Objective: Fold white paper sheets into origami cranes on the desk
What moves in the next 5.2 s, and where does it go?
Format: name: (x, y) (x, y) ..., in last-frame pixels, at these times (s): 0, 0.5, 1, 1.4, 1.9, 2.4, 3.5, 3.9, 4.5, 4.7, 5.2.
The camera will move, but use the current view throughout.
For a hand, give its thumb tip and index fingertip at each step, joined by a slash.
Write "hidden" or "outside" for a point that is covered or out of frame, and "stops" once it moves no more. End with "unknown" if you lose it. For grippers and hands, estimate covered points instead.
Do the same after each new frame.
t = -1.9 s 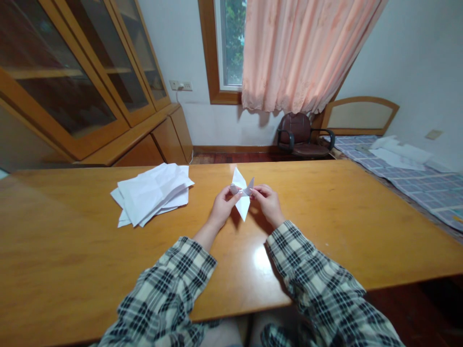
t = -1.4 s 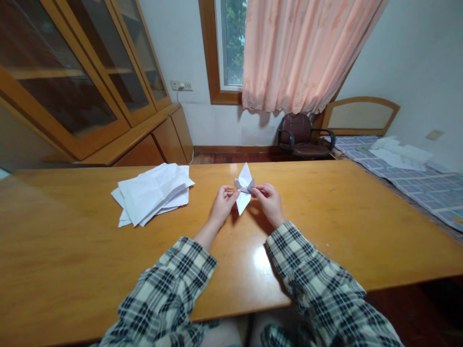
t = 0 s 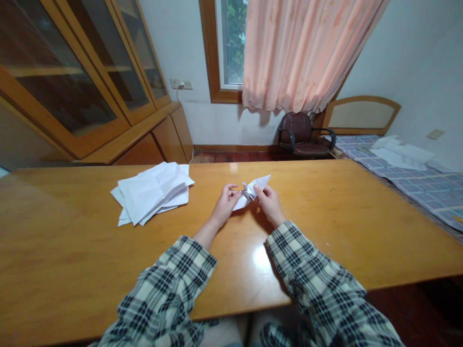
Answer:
white origami crane: (250, 192) (246, 196) (245, 197) (246, 196) (251, 191) (253, 192) (270, 178) (277, 173) stops
left hand: (243, 193)/(237, 187) (248, 199)/(244, 192) (248, 199)/(244, 193) (247, 198)/(245, 192) (247, 200)/(246, 204) (247, 201)/(247, 204) (226, 185)/(225, 199) (228, 187)/(226, 200) (228, 186)/(226, 200) (227, 186)/(226, 199) (214, 187)/(211, 183)
right hand: (254, 186)/(254, 193) (249, 190)/(248, 196) (248, 191)/(247, 197) (249, 190)/(248, 195) (258, 184)/(258, 193) (260, 183)/(260, 193) (284, 174)/(280, 183) (289, 168)/(287, 173) (294, 167)/(291, 174) (302, 165)/(304, 170) (276, 171)/(278, 176)

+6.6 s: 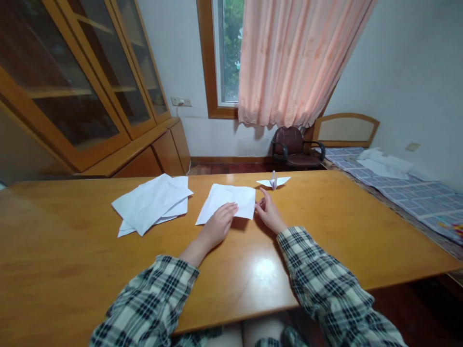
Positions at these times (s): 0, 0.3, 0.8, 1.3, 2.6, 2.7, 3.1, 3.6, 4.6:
creased white paper sheet: (227, 202) (229, 204) (228, 206) (232, 205) (238, 204) stops
left hand: (232, 217)/(242, 209) (238, 226)/(247, 219) (238, 223)/(246, 214) (248, 250)/(256, 224) (214, 216)/(221, 207) (213, 215)/(221, 207) (214, 216)/(222, 213) (212, 216)/(222, 213) (213, 209)/(207, 218)
right hand: (256, 205)/(258, 190) (261, 216)/(250, 207) (256, 219)/(247, 209) (258, 214)/(252, 210) (261, 211)/(256, 209) (261, 211)/(256, 209) (261, 212)/(257, 209) (262, 211)/(257, 210) (262, 207)/(265, 215)

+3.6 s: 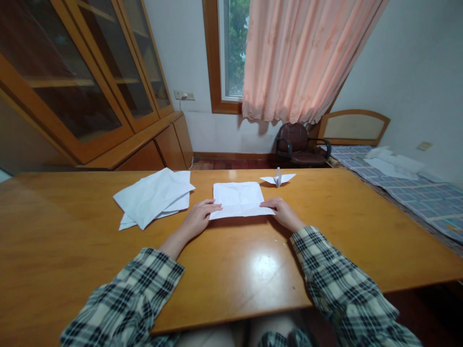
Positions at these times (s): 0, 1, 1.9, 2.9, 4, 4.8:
left hand: (213, 212)/(223, 210) (215, 205)/(208, 214) (214, 208)/(214, 194) (218, 215)/(231, 210) (235, 215)/(237, 205) (231, 216)/(241, 210)
right hand: (265, 209)/(260, 207) (264, 204)/(268, 213) (263, 206)/(265, 204) (262, 209)/(259, 210) (252, 219)/(250, 206) (254, 223)/(252, 216)

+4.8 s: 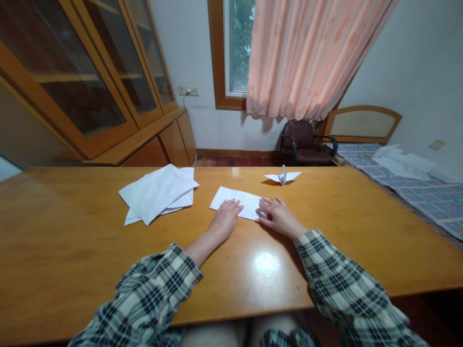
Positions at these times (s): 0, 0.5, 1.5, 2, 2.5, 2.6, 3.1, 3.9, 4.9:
left hand: (235, 213)/(244, 208) (245, 221)/(245, 208) (245, 221)/(242, 213) (245, 220)/(242, 214) (245, 219)/(241, 214) (245, 218)/(241, 214) (244, 214)/(241, 215) (246, 224)/(246, 214) (240, 218)/(247, 208)
right hand: (257, 221)/(256, 214) (259, 225)/(257, 219) (257, 218)/(259, 222) (254, 230)/(252, 214) (258, 225)/(254, 216) (259, 225)/(253, 217) (265, 216)/(257, 213) (262, 217)/(258, 218) (260, 209)/(263, 207)

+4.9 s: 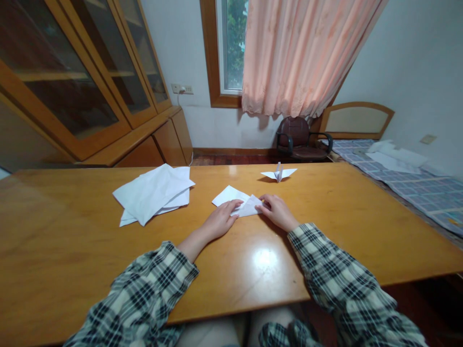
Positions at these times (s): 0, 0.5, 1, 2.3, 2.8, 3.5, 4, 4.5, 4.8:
left hand: (237, 215)/(244, 205) (236, 215)/(246, 210) (237, 215)/(248, 211) (237, 215)/(247, 210) (237, 215)/(247, 210) (238, 216)/(247, 210) (240, 217)/(246, 211) (241, 217)/(243, 213) (240, 214)/(240, 216)
right hand: (257, 206)/(260, 204) (259, 207)/(259, 203) (259, 207)/(257, 207) (263, 209)/(258, 208) (271, 210)/(259, 210) (266, 211)/(261, 207) (264, 207)/(260, 206) (264, 205)/(260, 205) (266, 197)/(265, 202)

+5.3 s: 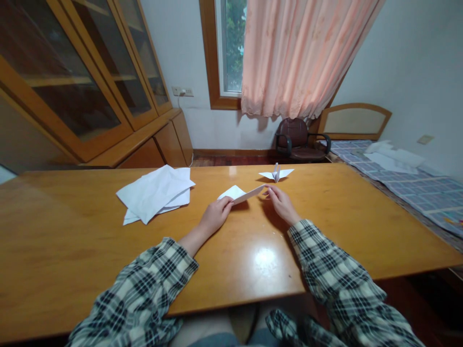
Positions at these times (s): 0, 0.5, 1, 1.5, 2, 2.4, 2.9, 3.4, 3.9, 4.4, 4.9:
creased white paper sheet: (238, 196) (240, 193) (241, 197) (243, 204) (243, 205) (243, 206) (244, 206) (244, 205) (240, 200) stops
left hand: (232, 204)/(234, 204) (230, 198)/(228, 200) (230, 201)/(226, 210) (232, 210)/(225, 216) (231, 211)/(240, 202) stops
right hand: (269, 189)/(263, 186) (259, 197)/(255, 189) (261, 197)/(259, 190) (262, 200)/(260, 195) (259, 204)/(257, 202) (259, 204)/(256, 204) (269, 205)/(259, 205) (262, 208)/(258, 207) (259, 204)/(258, 206) (260, 201)/(262, 205) (261, 202)/(263, 205)

